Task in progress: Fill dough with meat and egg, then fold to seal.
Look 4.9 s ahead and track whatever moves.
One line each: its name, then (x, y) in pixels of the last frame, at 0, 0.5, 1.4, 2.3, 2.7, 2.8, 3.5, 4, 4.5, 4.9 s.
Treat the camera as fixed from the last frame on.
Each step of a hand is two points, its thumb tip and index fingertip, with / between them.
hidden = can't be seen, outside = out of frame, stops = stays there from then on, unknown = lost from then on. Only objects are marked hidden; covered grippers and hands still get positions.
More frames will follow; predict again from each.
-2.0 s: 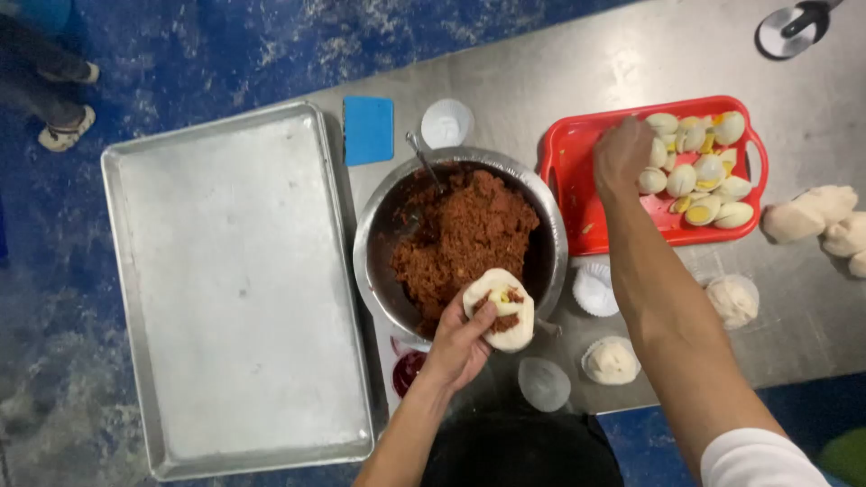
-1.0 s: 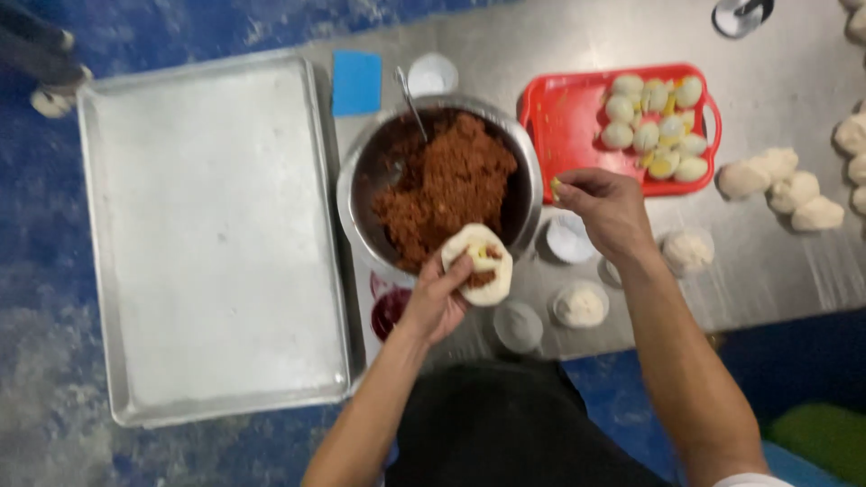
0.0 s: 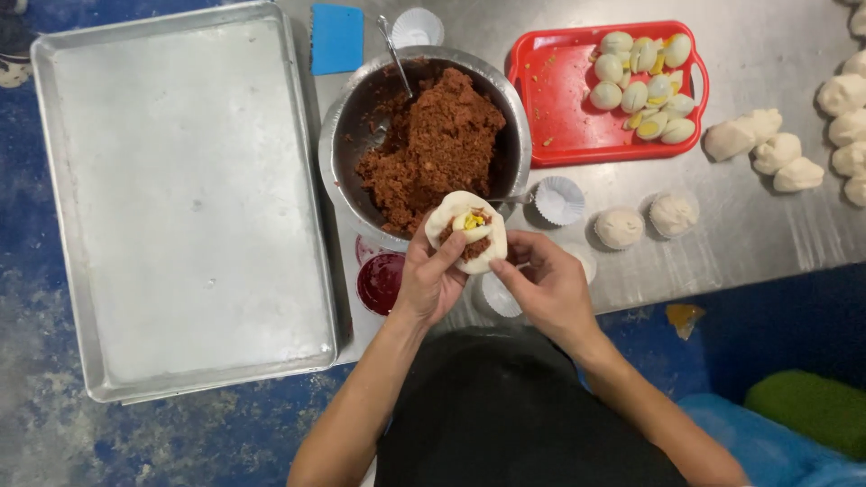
filled dough bun: (467, 231) (475, 241) (493, 253) (479, 239) (483, 229) (485, 227) (469, 248) (482, 239) (485, 245) (484, 253)
left hand: (458, 234)/(461, 206) (470, 245)/(471, 216) (495, 248)/(499, 220) (467, 249)/(476, 213) (454, 241)/(464, 212) (462, 242)/(470, 213) (436, 266)/(471, 221) (438, 227)/(478, 208) (449, 223)/(497, 219) (447, 231)/(497, 227)
right hand: (498, 260)/(499, 241) (505, 253)/(508, 238) (509, 258)/(514, 233) (490, 260)/(490, 237) (497, 246)/(500, 210) (497, 248)/(497, 221) (492, 258)/(497, 231) (504, 245)/(509, 225) (504, 250)/(510, 226) (502, 254)/(502, 235)

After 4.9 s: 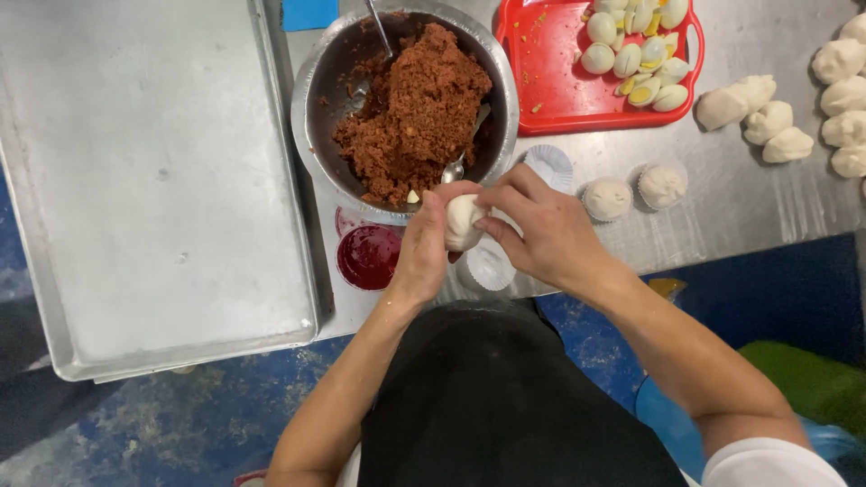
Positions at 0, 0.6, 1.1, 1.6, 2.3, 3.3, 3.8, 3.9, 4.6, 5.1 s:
filled dough bun: (464, 222) (477, 229) (495, 252) (506, 255) (301, 285) (251, 299) (262, 302) (268, 299) (263, 300) (259, 302)
filled dough bun: hidden hidden (568, 231) (565, 242) (626, 182) (242, 257) (242, 257) (242, 257) (249, 262) (247, 243)
filled dough bun: (606, 199) (606, 199) (606, 199) (606, 199) (630, 175) (243, 181) stops
filled dough bun: (662, 185) (662, 185) (662, 185) (662, 185) (662, 185) (662, 185) (662, 185) (662, 185) (389, 173) (225, 319)
left hand: (424, 198)/(479, 194) (429, 201)/(484, 193) (436, 250)/(452, 246) (520, 289)/(510, 283) (318, 289)/(323, 281) (287, 297)/(284, 299) (285, 299)/(281, 302) (290, 295)/(292, 301) (280, 254)/(281, 250) (160, 333)/(177, 309)
right hand: (483, 223)/(483, 203) (499, 250)/(502, 215) (495, 271)/(493, 235) (552, 252)/(570, 221) (617, 198)/(642, 177) (265, 209)/(229, 150) (749, 93)/(754, 92) (742, 139)/(771, 126) (406, 185)/(408, 139) (257, 330)/(218, 302)

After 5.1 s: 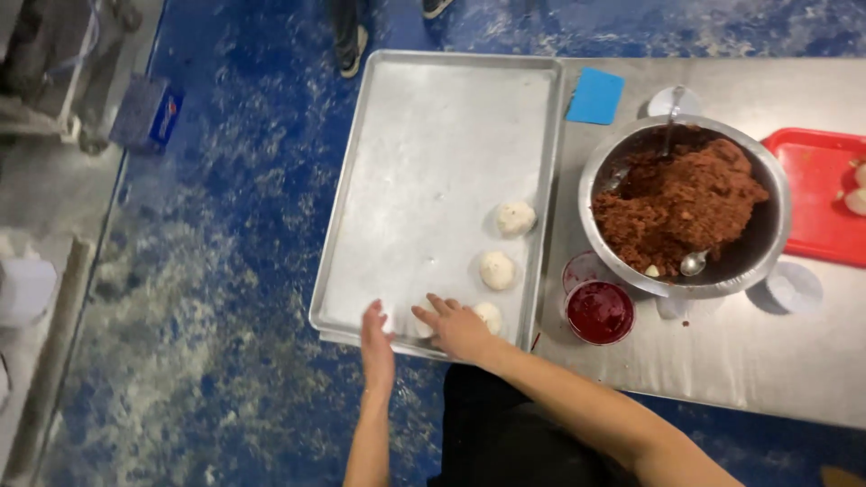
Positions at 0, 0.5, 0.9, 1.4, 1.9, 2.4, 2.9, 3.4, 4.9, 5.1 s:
filled dough bun: (426, 322) (398, 308) stops
dough piece: outside outside outside outside outside (858, 419) stops
dough piece: outside outside outside outside outside (823, 383) stops
dough piece: outside outside outside outside outside outside (853, 401) outside (623, 325) (625, 322)
small metal spoon: (706, 254) (706, 254) (706, 254) (706, 254) (706, 254) (706, 254) (706, 254) hidden (671, 273) (662, 277)
left hand: (372, 311)/(378, 298) (373, 302)/(368, 289) (563, 257)/(545, 237) (623, 288)/(610, 267) (743, 308)/(729, 286) (841, 366)/(820, 349) (782, 321)/(801, 299) (865, 310)/outside (596, 327)/(608, 332) (599, 323)/(609, 320)
right hand: (436, 343)/(418, 306) (601, 334)/(606, 294) outside outside outside outside (841, 377)/(815, 362) outside (708, 268)/(710, 263) (694, 279)/(704, 276)

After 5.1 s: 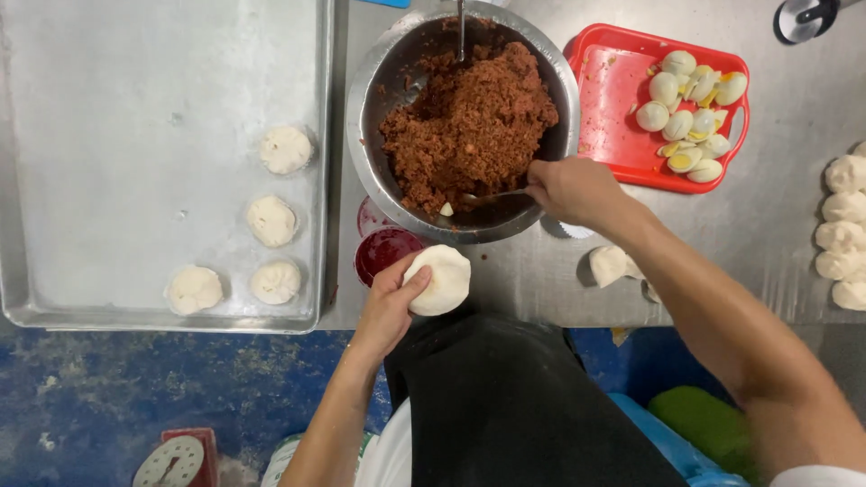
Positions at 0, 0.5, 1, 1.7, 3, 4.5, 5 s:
dough piece: (437, 280) (410, 281) (394, 236) (419, 232) (440, 198) (496, 270) (505, 273)
small metal spoon: (497, 196) (544, 182) (488, 202) (472, 198) (491, 209) (503, 174) (503, 174)
sliced boiled egg: hidden hidden hidden hidden hidden (634, 291) (600, 309)
left hand: (427, 268)/(443, 257) (400, 271)/(415, 267) (385, 225)/(394, 219) (401, 218)/(418, 209) (430, 185)/(433, 169) (491, 255)/(501, 239) (504, 259)/(513, 251)
right hand: (530, 191)/(541, 184) (560, 193)/(571, 196) (498, 213)/(501, 218) (488, 208)/(480, 206) (519, 236)/(517, 209) (530, 278)/(538, 251) (551, 262)/(555, 247)

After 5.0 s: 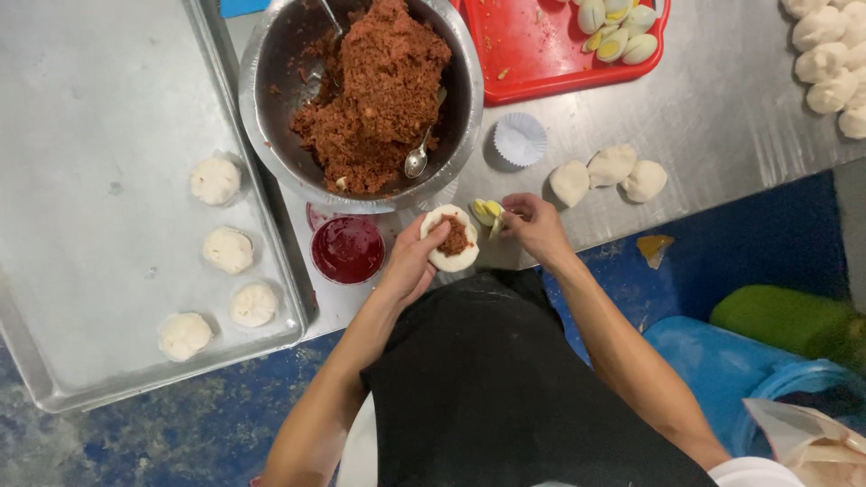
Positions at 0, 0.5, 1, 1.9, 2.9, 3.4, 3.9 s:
dough piece: (449, 238) (446, 234) (468, 226) (445, 218) (460, 236) (450, 212) (441, 207)
boiled egg wedge: (495, 210) (502, 200) (474, 218) (445, 223) hidden hidden hidden
left hand: (443, 224)/(453, 214) (441, 220)/(450, 210) (475, 221)/(475, 200) (445, 226)/(437, 185) (460, 237)/(475, 201) (432, 227)/(429, 178) (429, 218)/(426, 175)
right hand: (503, 214)/(505, 198) (512, 205)/(506, 196) (490, 238)/(487, 219) (484, 222)/(489, 202) (482, 244)/(475, 224) (473, 238)/(472, 220) (458, 229)/(461, 202)

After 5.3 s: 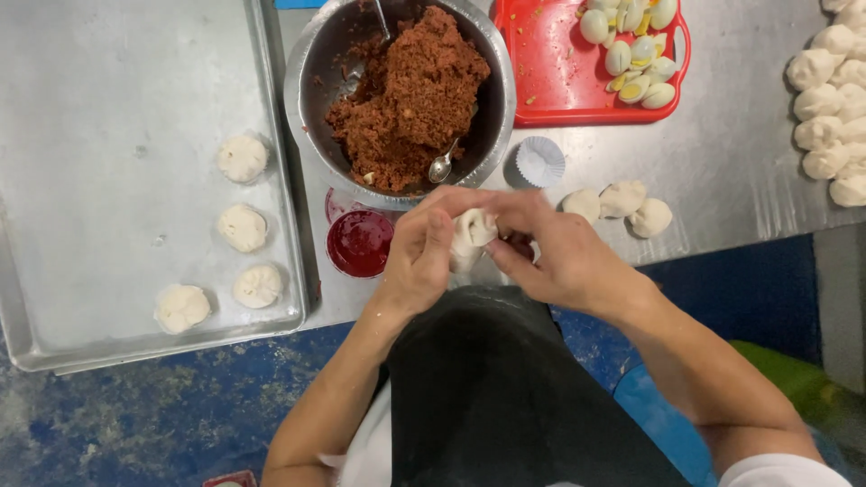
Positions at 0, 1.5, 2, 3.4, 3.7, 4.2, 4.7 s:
dough piece: (651, 218) (651, 218) (651, 218) (622, 247) (550, 274) (417, 269) (390, 257)
dough piece: (471, 237) (434, 209) (486, 229) (577, 155) stops
left hand: (441, 215)/(493, 204) (384, 179)/(446, 176) (447, 211)/(471, 191) (448, 192)/(448, 195) (513, 185)/(559, 181) (349, 148)/(433, 84) (361, 268)/(400, 206)
right hand: (491, 247)/(494, 216) (482, 216)/(481, 201) (480, 255)/(482, 202) (619, 251)/(625, 244) (554, 263)/(550, 249) (365, 201)/(430, 91) (440, 228)/(439, 216)

